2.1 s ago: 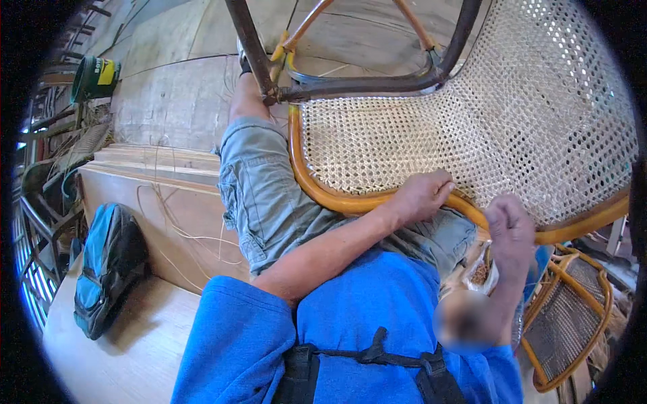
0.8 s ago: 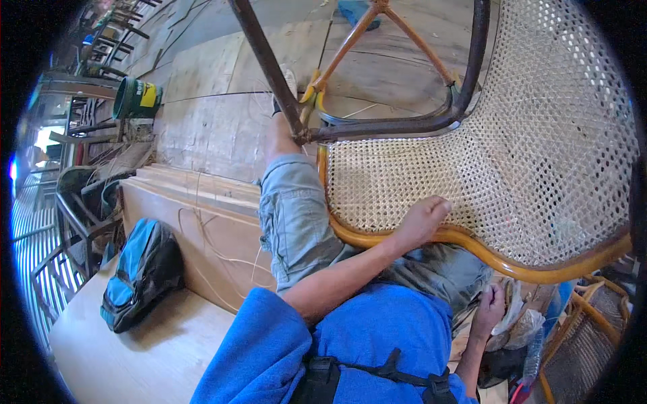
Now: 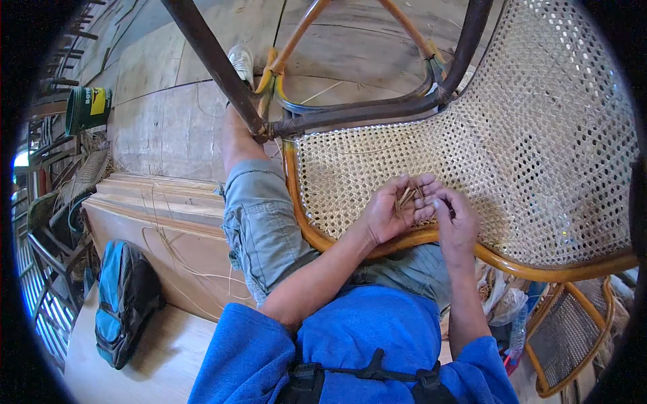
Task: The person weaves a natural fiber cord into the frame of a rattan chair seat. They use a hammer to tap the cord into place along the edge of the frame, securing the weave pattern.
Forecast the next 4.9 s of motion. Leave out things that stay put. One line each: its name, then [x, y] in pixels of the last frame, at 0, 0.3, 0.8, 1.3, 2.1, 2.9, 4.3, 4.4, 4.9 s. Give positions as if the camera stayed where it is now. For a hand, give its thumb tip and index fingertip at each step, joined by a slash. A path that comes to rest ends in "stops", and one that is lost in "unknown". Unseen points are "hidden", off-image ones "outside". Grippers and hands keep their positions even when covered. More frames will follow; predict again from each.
rattan chair with woven cane seat: [435, 136] [435, 136] [435, 136] [435, 136] [435, 136] [447, 124] [449, 126] [451, 121] [446, 120]
left hand: [406, 174]/[432, 178] [403, 173]/[429, 174] [400, 166]/[432, 175] [383, 165]/[421, 169] [423, 211]/[423, 182] [429, 215]/[423, 193] [431, 236]/[434, 210] [431, 238]/[434, 213] [436, 235]/[436, 212]
right hand: [439, 203]/[439, 195] [425, 199]/[428, 186] [427, 196]/[427, 190] [398, 191]/[405, 183] [519, 322]/[520, 320] [514, 278]/[513, 276] [472, 296]/[476, 293] [472, 291]/[480, 287] [485, 289]/[489, 289]

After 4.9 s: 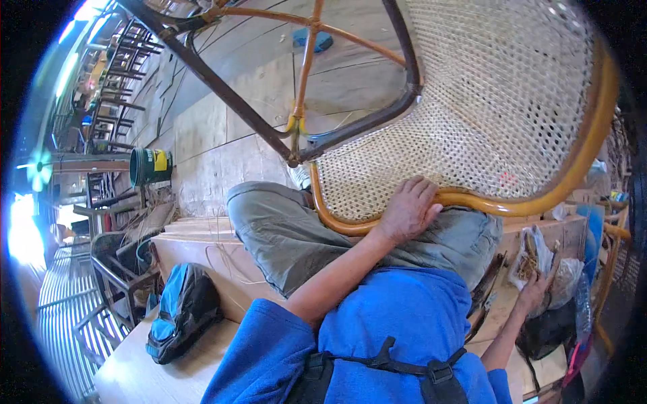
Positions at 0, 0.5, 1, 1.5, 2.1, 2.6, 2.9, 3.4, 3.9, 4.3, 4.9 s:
thin natural fiber cord: hidden hidden hidden hidden [373, 155] [373, 155] [375, 155] [362, 145] stops
handful of small wooden pegs: hidden hidden [534, 285] [439, 178] [430, 166] hidden hidden hidden hidden hidden hidden
left hand: [438, 208]/[434, 187] [437, 203]/[436, 190] [445, 207]/[446, 196] [418, 138]/[452, 147] [416, 138]/[432, 141] [432, 138]/[439, 151] [413, 131]/[422, 133] [397, 115]/[403, 117] [392, 113]/[398, 111] stops
right hand: [533, 273]/[538, 273] [539, 280]/[541, 279] [542, 278]/[540, 276] [445, 178]/[440, 185] [434, 148]/[432, 152] [444, 137]/[440, 138] [456, 111]/[453, 107] [427, 95]/[427, 93] [427, 100]/[425, 97] [426, 104]/[425, 102] [428, 105]/[425, 102]

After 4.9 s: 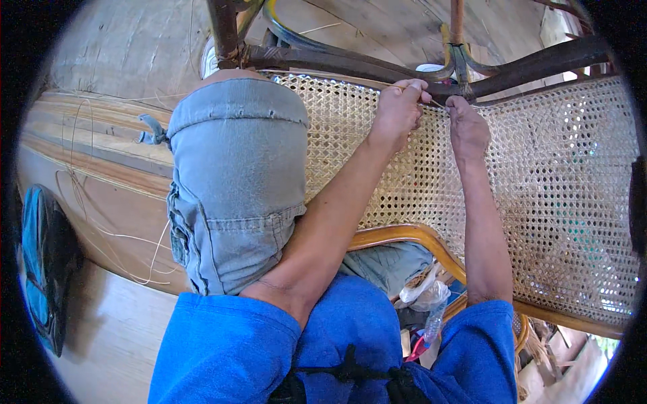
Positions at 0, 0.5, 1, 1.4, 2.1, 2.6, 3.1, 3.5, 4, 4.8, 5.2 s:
thin natural fiber cord: [339, 78] [347, 78] [358, 82] [363, 83] [371, 82] [373, 84] [351, 78] [326, 57] [330, 51] [319, 60] [344, 71]
left hand: [420, 84]/[426, 87] [422, 90]/[431, 95] [428, 97]/[437, 106] [431, 100]/[439, 108] [430, 99]/[438, 110] [427, 94]/[434, 102] [418, 89]/[425, 92] [408, 82]/[413, 87] [407, 82]/[409, 84] [406, 85]/[410, 85] [420, 90]/[424, 96]
right hand: [452, 108]/[451, 101] [452, 104]/[452, 100] [450, 106]/[449, 101] [451, 110]/[448, 102] [452, 112]/[448, 105] [455, 111]/[447, 102] [451, 107]/[449, 104] [448, 267]/[446, 261] [384, 285]/[383, 284] [389, 277]/[387, 277] [457, 277]/[457, 265]

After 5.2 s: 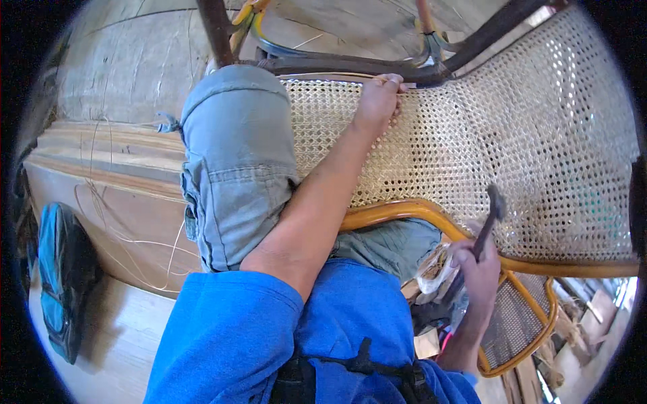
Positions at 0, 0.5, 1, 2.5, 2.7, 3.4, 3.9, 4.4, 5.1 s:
hammer with blue wrapped handle: [478, 247] [467, 148] [459, 141] [462, 143] [466, 134] [465, 142] stops
thin natural fiber cord: [329, 74] [335, 74] [333, 74] [331, 74] [332, 74] [341, 75] [342, 76] [338, 77] [337, 76]
right hand: [465, 245]/[464, 235] [459, 135]/[458, 144] [448, 124]/[453, 139] [451, 117]/[454, 134] [458, 117]/[460, 127] [455, 136]/[463, 139] [452, 136]/[460, 142] stops

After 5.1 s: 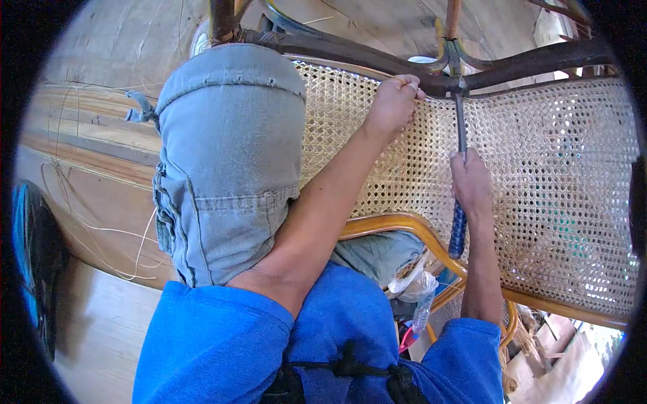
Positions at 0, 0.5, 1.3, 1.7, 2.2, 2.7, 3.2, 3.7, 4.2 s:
hammer with blue wrapped handle: [462, 162] [445, 229] [432, 262] [478, 172] [472, 159] [469, 163] [466, 158] [468, 161] [445, 149]
thin natural fiber cord: [344, 64] [341, 64] [344, 65] [350, 67] [350, 67] [349, 66] [344, 67] [341, 68] [352, 37]
left hand: [416, 82]/[420, 83] [413, 81]/[418, 85] [415, 81]/[421, 91] [418, 84]/[423, 88] [417, 81]/[422, 81] [418, 80]/[424, 84] [415, 82]/[421, 86] [416, 82]/[420, 85] [425, 95]/[424, 106]
right hand: [455, 154]/[460, 162] [437, 225]/[442, 225] [423, 254]/[428, 251] [470, 160]/[471, 172] [467, 146]/[467, 161] [464, 149]/[470, 159] [459, 150]/[467, 158] [461, 151]/[468, 159] [436, 143]/[443, 147]

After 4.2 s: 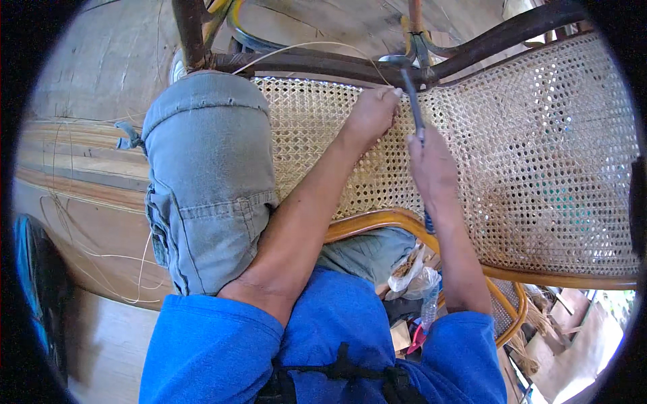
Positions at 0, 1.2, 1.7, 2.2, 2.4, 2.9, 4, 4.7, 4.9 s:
hammer with blue wrapped handle: [422, 141] [405, 148] [449, 166] [453, 165] [456, 160] [446, 152] [386, 268] [389, 246] [389, 246]
left hand: [395, 92]/[396, 103] [393, 110]/[388, 125] [410, 128]/[403, 130] [425, 137]/[418, 140] [421, 120]/[426, 135] [414, 115]/[422, 128] [410, 118]/[407, 132] [405, 130]/[419, 141] [406, 123]/[421, 137]
right hand: [412, 137]/[420, 140] [425, 114]/[433, 102] [431, 161]/[437, 166] [439, 163]/[445, 162] [448, 155]/[453, 155] [439, 148]/[444, 160] [374, 261]/[387, 253] [423, 208]/[424, 202] [425, 182]/[429, 173]

